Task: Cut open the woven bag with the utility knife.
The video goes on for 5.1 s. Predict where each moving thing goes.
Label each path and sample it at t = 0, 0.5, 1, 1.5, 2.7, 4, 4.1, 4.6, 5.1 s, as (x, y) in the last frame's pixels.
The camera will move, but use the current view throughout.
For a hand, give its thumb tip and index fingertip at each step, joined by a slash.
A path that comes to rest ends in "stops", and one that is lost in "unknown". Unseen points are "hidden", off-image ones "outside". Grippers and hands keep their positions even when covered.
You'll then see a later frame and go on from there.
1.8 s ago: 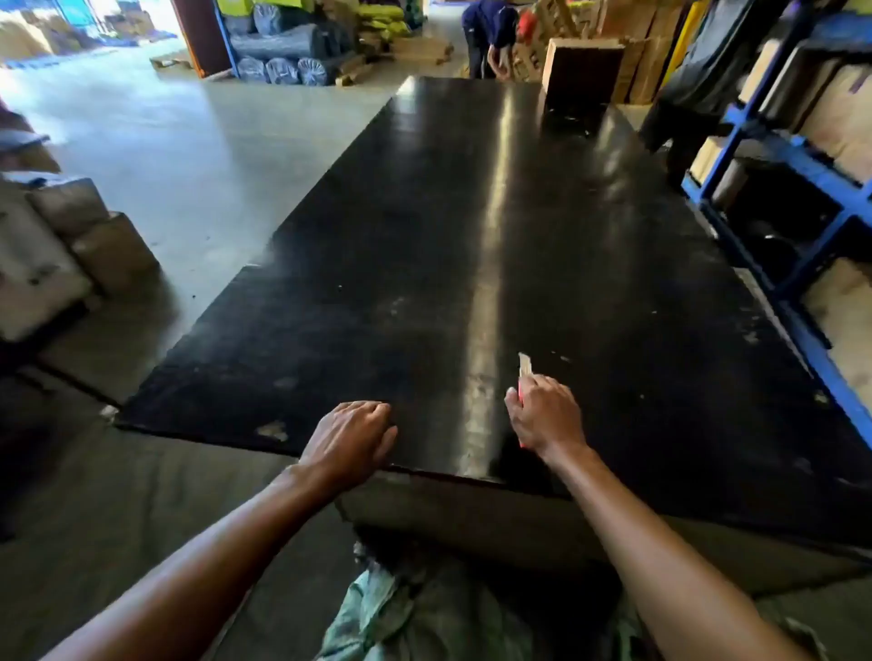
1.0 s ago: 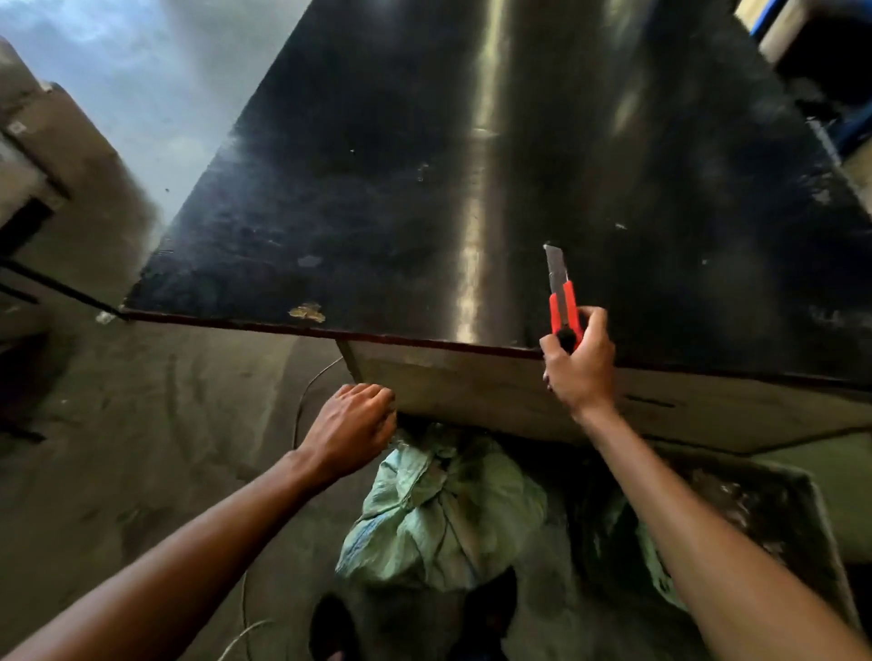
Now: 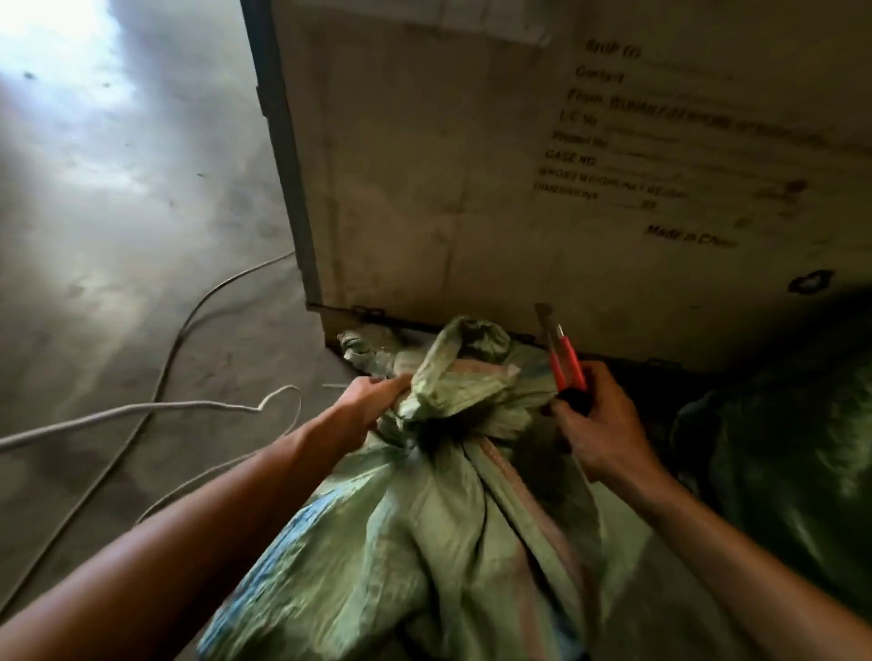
red utility knife: (564, 361) (615, 348) (615, 308) (574, 305) (509, 415) (511, 340) (499, 373) (498, 427) (504, 436)
green striped woven bag: (429, 525) (482, 538) (460, 487) (446, 491) (423, 511) (430, 530) (427, 529) (415, 520) (414, 525)
left hand: (419, 376)/(410, 398) (535, 394)/(524, 389) (513, 323)/(477, 314) (489, 369)/(486, 303) (421, 328)/(413, 326) (421, 351)/(433, 362) (413, 346)/(426, 360) (421, 344)/(425, 356) (420, 338)/(424, 349)
right hand: (547, 396)/(553, 374) (554, 369)/(584, 343) (562, 326)/(583, 315) (514, 329)/(537, 316) (506, 434)/(519, 395) (501, 363)/(520, 328) (493, 399)/(501, 367) (488, 453)/(505, 432) (501, 465)/(512, 434)

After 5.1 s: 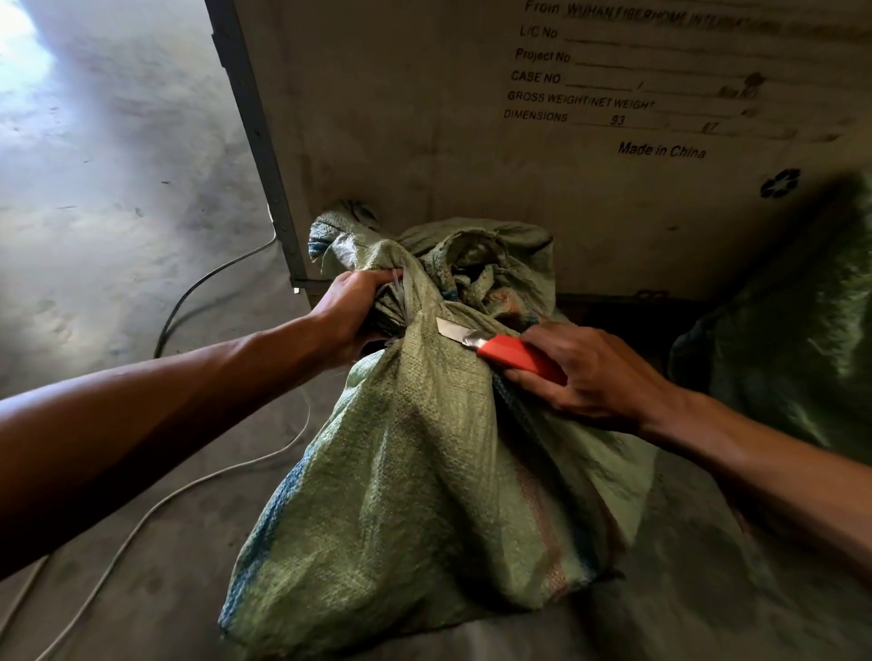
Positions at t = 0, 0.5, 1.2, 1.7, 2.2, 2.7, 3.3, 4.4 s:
red utility knife: (507, 352) (504, 345) (500, 340) (499, 333) (492, 321) (528, 187) (529, 205) (464, 244)
green striped woven bag: (429, 450) (427, 449) (428, 446) (428, 447) (431, 442) (453, 440) (460, 394) (434, 418)
left hand: (410, 276)/(415, 287) (409, 274)/(414, 284) (411, 276)/(415, 287) (410, 277)/(418, 285) (408, 283)/(417, 290) (428, 274)/(421, 254) (433, 197)/(431, 211) (412, 184)/(408, 219)
right hand: (508, 375)/(514, 354) (501, 368)/(510, 344) (496, 363)/(507, 333) (496, 360)/(513, 326) (491, 346)/(509, 307) (512, 198)/(513, 226) (496, 220)/(497, 222) (449, 260)/(453, 249)

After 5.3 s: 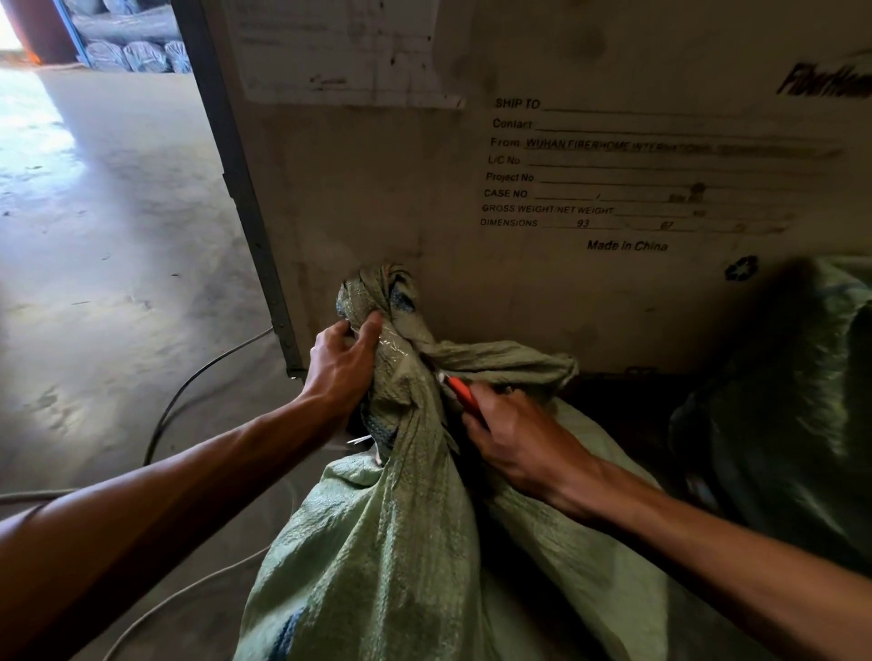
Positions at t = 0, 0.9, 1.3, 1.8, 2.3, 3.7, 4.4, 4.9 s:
red utility knife: (462, 393) (517, 298) (553, 287) (529, 296) (466, 320) (473, 387) (561, 283) (540, 280)
green striped woven bag: (429, 525) (462, 504) (473, 483) (455, 485) (419, 504) (431, 510) (450, 482) (460, 488)
left hand: (383, 302)/(382, 339) (452, 314)/(464, 338) (453, 304)/(456, 273) (443, 293)/(426, 253) (380, 290)/(349, 283) (381, 285)/(349, 275) (430, 342)/(411, 288) (460, 334)/(447, 302)
right hand: (458, 407)/(460, 406) (470, 314)/(491, 292) (509, 302)/(511, 290) (484, 318)/(492, 293) (454, 331)/(467, 357) (466, 394)/(475, 417) (525, 314)/(538, 286) (499, 308)/(508, 293)

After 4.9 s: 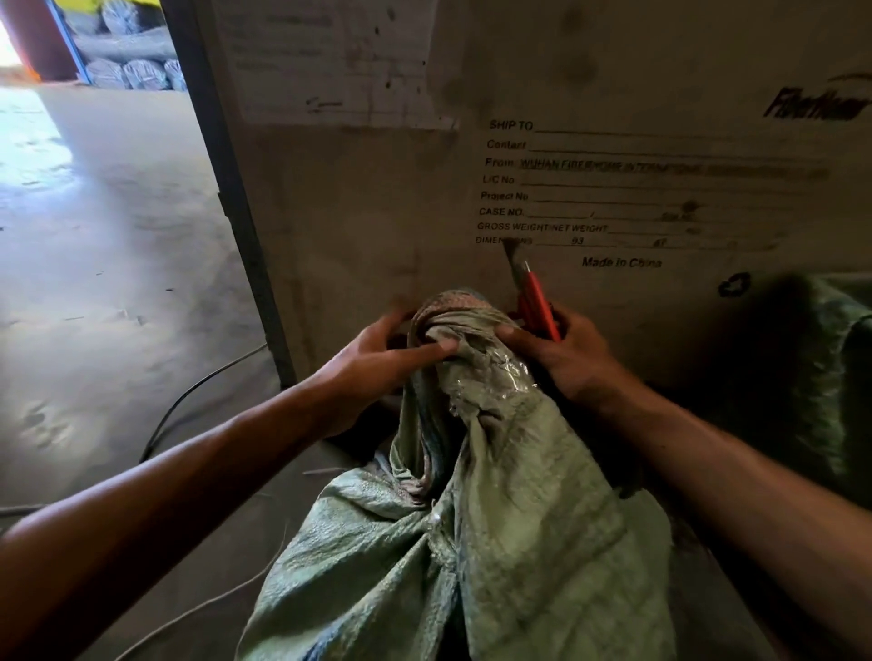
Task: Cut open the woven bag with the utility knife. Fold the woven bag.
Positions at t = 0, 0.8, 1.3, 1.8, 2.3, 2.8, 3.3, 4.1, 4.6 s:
red utility knife: (535, 300) (732, 473) outside outside outside hidden hidden hidden hidden
green striped woven bag: (456, 511) (465, 576) (470, 636) (478, 545) (664, 93) hidden hidden hidden hidden
left hand: (456, 353)/(443, 321) (559, 390)/(534, 363) (589, 444)/(570, 414) (512, 397)/(504, 364) (510, 94)/(530, 62) unknown
right hand: (495, 327)/(504, 312) (716, 475)/(728, 499) outside (647, 418)/(628, 367) outside unknown

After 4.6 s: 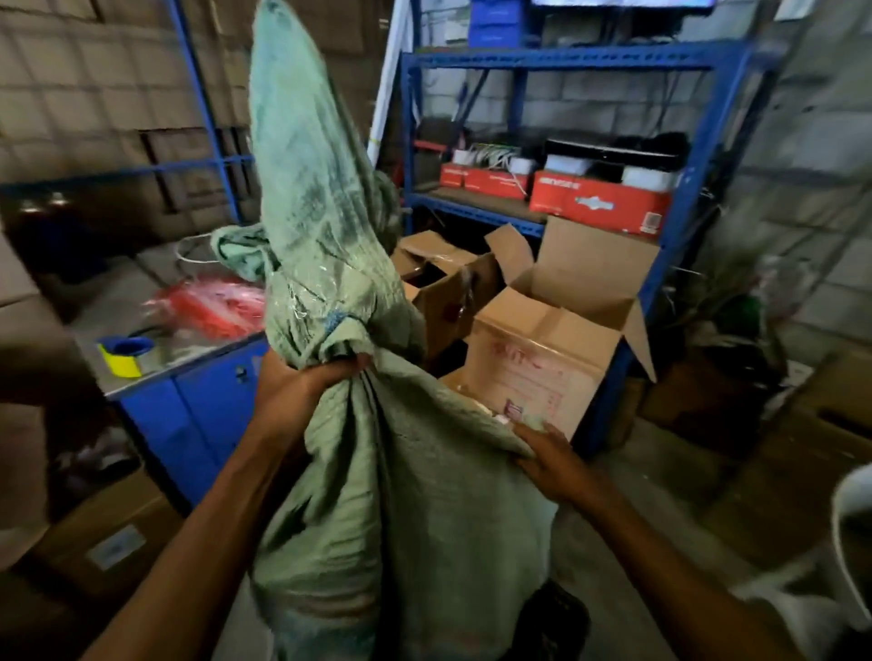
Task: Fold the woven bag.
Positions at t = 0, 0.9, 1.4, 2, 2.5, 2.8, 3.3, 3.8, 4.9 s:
green striped woven bag: (388, 463) (549, 576) (564, 627) (551, 577) (552, 544) (564, 546) (546, 487) (521, 440) (531, 344)
left hand: (371, 366)/(338, 319) (479, 507)/(461, 528) (576, 526)/(576, 529) (603, 521)/(603, 522) (597, 495)/(608, 439) (632, 450)/(634, 418) (536, 343)/(533, 309) (483, 320)/(478, 294) (476, 267)/(485, 242)
right hand: (510, 456)/(502, 427) (641, 515)/(647, 524) (624, 563)/(644, 537) (638, 536)/(664, 515) (628, 471)/(621, 482) (632, 497)/(676, 482) (676, 463)/(678, 457) (638, 387)/(639, 384) (662, 263)/(656, 278)

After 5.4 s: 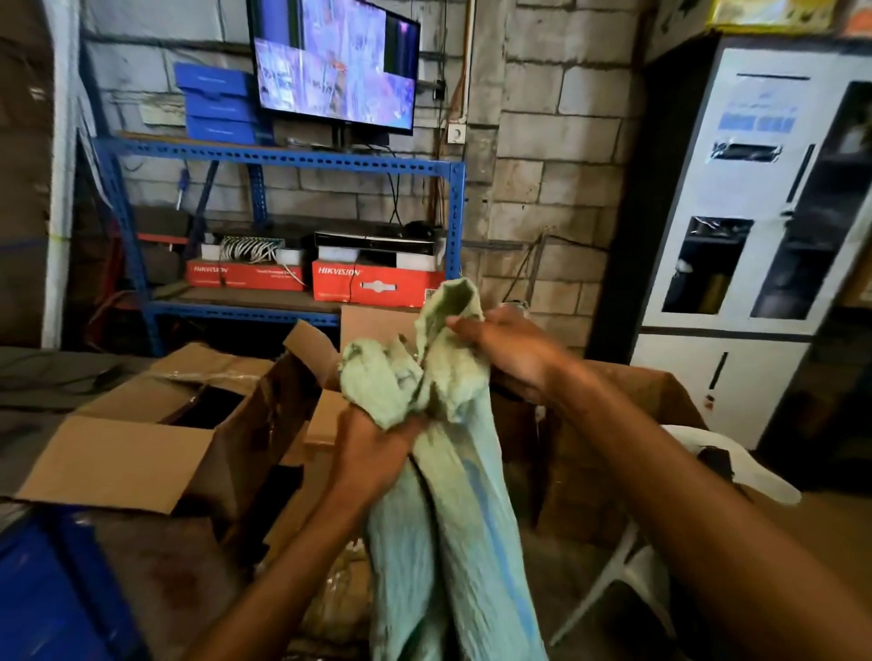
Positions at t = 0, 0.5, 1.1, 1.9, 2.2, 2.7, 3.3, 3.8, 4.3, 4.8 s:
green striped woven bag: (443, 477) (437, 451) (438, 486) (393, 548) (336, 584) outside hidden hidden hidden hidden
left hand: (434, 409)/(413, 367) (384, 373)/(361, 384) (383, 411)/(384, 402) (260, 524)/(332, 520) (157, 575)/(150, 539) outside unknown
right hand: (438, 327)/(429, 341) (449, 397)/(445, 371) (461, 498)/(441, 370) (417, 566)/(386, 404) (353, 515)/(306, 415) outside unknown

